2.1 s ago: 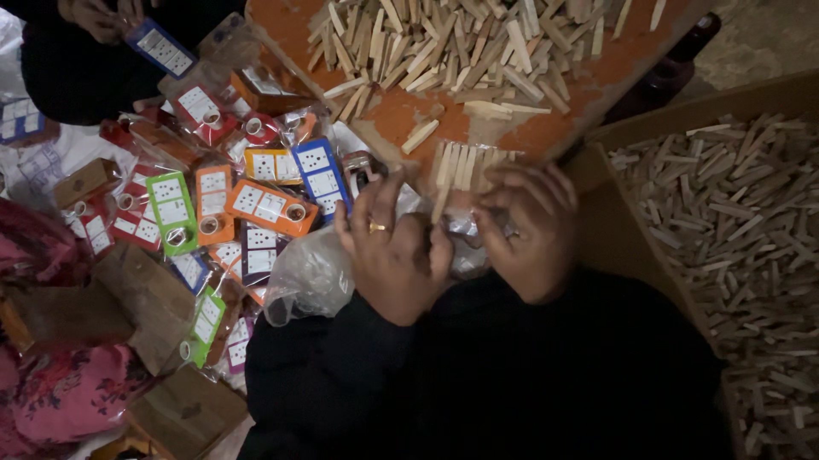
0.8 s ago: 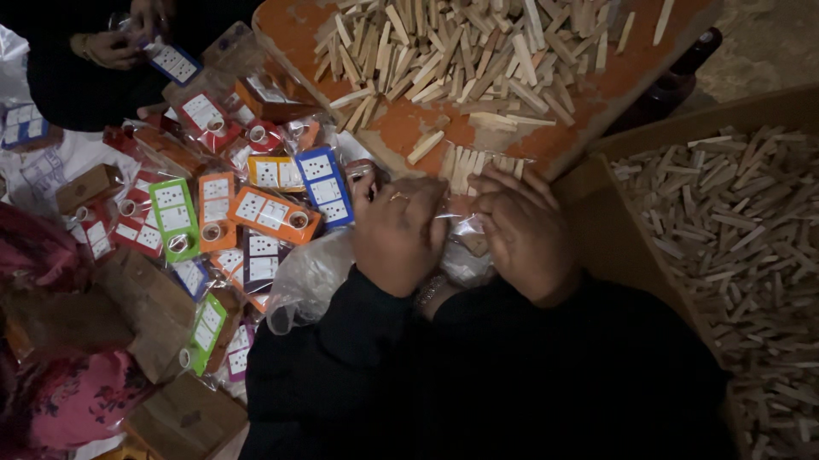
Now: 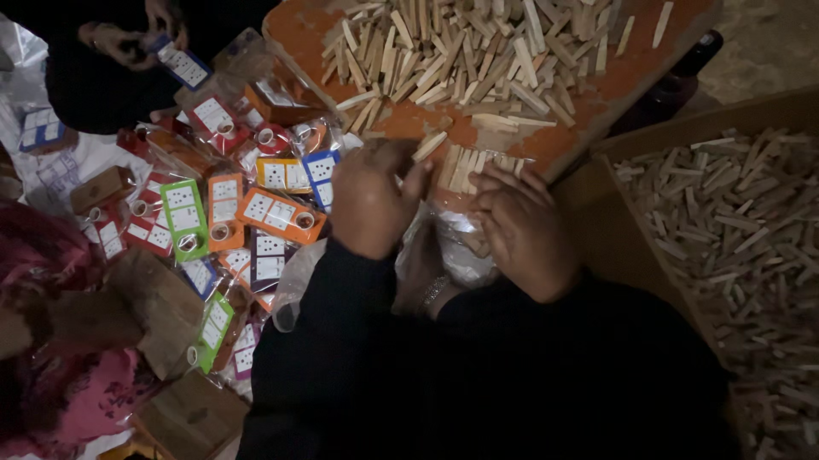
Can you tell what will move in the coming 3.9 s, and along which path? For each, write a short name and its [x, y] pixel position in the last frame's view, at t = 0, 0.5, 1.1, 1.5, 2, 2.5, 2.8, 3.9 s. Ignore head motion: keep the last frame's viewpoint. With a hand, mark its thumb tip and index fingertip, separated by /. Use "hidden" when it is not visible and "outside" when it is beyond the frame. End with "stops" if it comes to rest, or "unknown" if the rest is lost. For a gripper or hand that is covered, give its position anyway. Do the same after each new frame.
pale wooden stick: [429, 147] [411, 205] [454, 202] [452, 186] hidden hidden hidden hidden
left hand: [428, 162]/[414, 147] [389, 227]/[385, 219] [454, 231]/[445, 223] [454, 220]/[449, 211] [449, 204]/[453, 171] [451, 195]/[452, 177] [438, 203]/[442, 176] [422, 256]/[414, 248]

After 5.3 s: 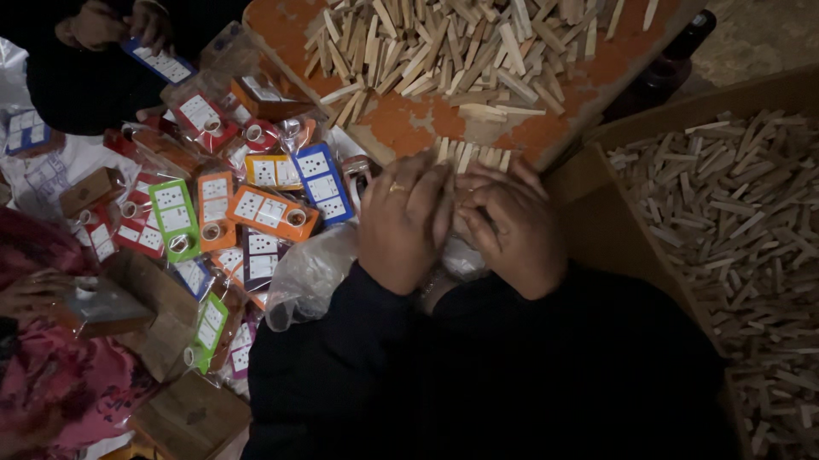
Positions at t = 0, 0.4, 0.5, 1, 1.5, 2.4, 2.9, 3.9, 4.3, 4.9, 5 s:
tan wooden stick: hidden hidden hidden hidden hidden hidden [407, 138] [451, 198] [451, 184] hidden hidden
left hand: [448, 191]/[442, 161] [444, 196]/[441, 169] [446, 195]/[443, 167] [414, 119]/[418, 99] [415, 118]/[418, 94] [420, 126]/[419, 120] [394, 152]/[387, 140] [451, 225]/[441, 221] [451, 228]/[446, 222] [448, 200]/[449, 169] [448, 196]/[447, 170]

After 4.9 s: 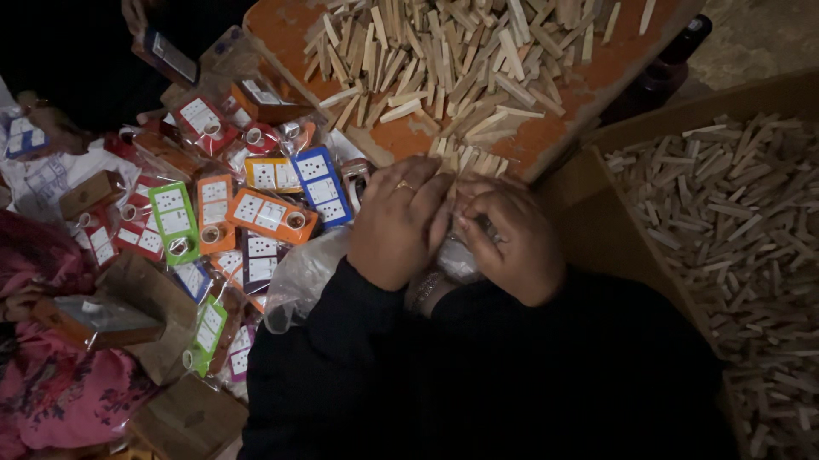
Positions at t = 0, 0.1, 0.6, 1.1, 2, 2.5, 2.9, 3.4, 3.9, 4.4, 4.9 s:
whitish wooden stick: [401, 111] [401, 111] [401, 111] [404, 107] [408, 241] [447, 208] [449, 193] [449, 188] [450, 186] hidden hidden
left hand: [446, 203]/[448, 172] [447, 199]/[446, 173] [446, 195]/[446, 169] [392, 112]/[384, 105] [394, 252]/[385, 239] [439, 233]/[432, 227] [440, 223]/[427, 224] [443, 213]/[428, 219] [431, 212]/[422, 187] [447, 194]/[440, 175] [411, 197]/[419, 164]
right hand: [461, 218]/[472, 210] [462, 219]/[471, 213] [464, 213]/[472, 205] [464, 216]/[477, 208] [468, 218]/[479, 208] [453, 230]/[469, 224] [455, 255]/[476, 210] [464, 234]/[472, 222] [460, 234]/[469, 224] [468, 234]/[469, 222] [469, 234]/[473, 219]

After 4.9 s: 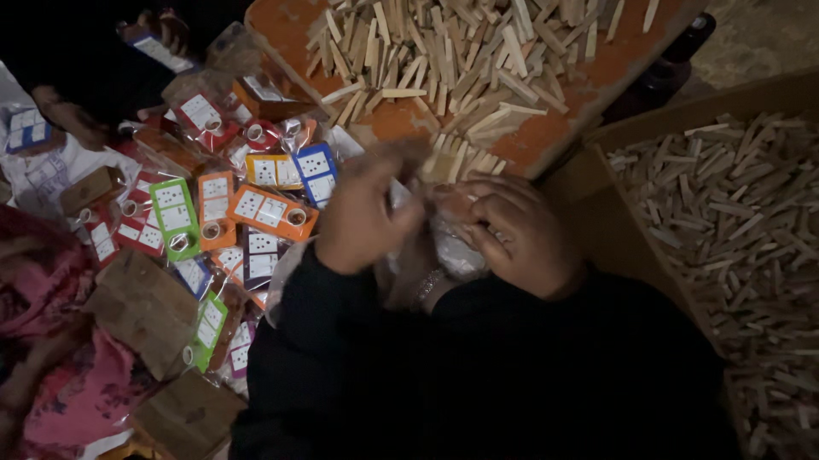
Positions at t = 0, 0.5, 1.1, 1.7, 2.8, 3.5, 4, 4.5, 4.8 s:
pale wooden stick: [403, 92] [407, 95] [413, 229] [455, 191] hidden hidden hidden hidden hidden
brown wooden stick: hidden hidden hidden hidden hidden hidden [384, 168] [434, 207] [446, 203]
left hand: [413, 194]/[420, 161] [387, 104]/[386, 97] [399, 250]/[392, 236] [445, 221]/[438, 215] [455, 193]/[454, 171] [404, 91]/[383, 96] [370, 181]/[362, 172] [422, 219]/[415, 212] [435, 216]/[427, 207]

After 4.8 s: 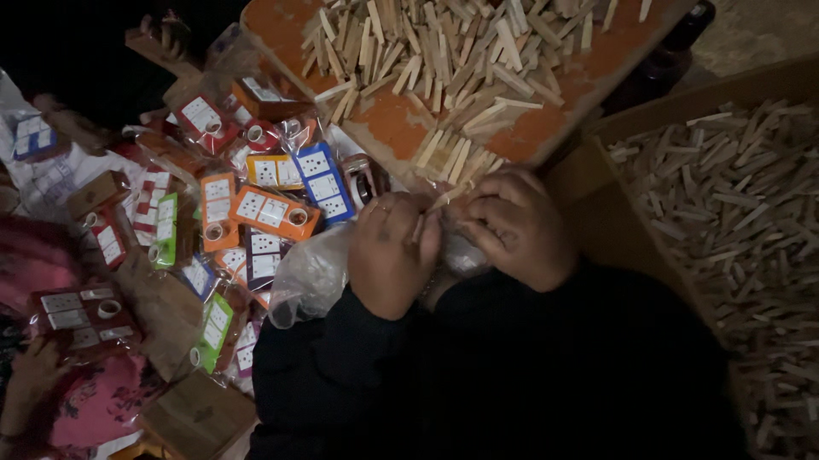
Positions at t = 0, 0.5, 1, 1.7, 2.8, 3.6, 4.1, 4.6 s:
brown wooden stick: [444, 199] [448, 193] [453, 185] hidden hidden hidden hidden hidden
pale wooden stick: [404, 75] [404, 75] [404, 75] [404, 75] [383, 124] [444, 209] [458, 193] hidden
left hand: [433, 213]/[425, 204] [441, 208]/[426, 207] [439, 208]/[428, 189] [454, 197]/[453, 175] [371, 144]/[364, 140] [428, 229]/[422, 218] [441, 228]/[437, 221] [453, 213]/[457, 184]

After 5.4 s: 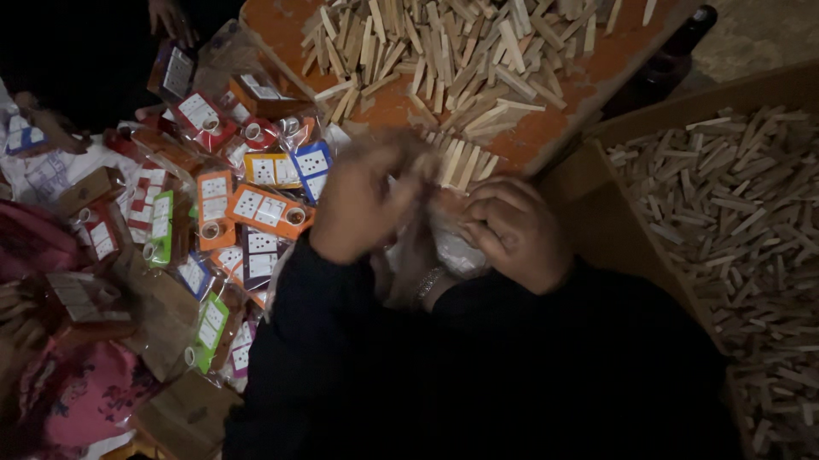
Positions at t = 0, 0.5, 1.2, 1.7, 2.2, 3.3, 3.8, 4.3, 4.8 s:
pale wooden stick: hidden hidden [389, 202] [438, 217] [447, 208] [465, 204] [465, 198] stops
left hand: [418, 171]/[422, 157] [443, 109]/[425, 106] [375, 220]/[373, 205] [424, 232]/[419, 221] [435, 227]/[432, 210] [457, 235]/[443, 201] [448, 224]/[448, 197] stops
right hand: [468, 224]/[476, 220] [462, 234]/[469, 226] [459, 227]/[477, 212] [481, 190]/[483, 162] [482, 195]/[484, 181] [481, 199]/[492, 190] [471, 219]/[488, 206] [466, 235]/[487, 205] [465, 233]/[484, 217]

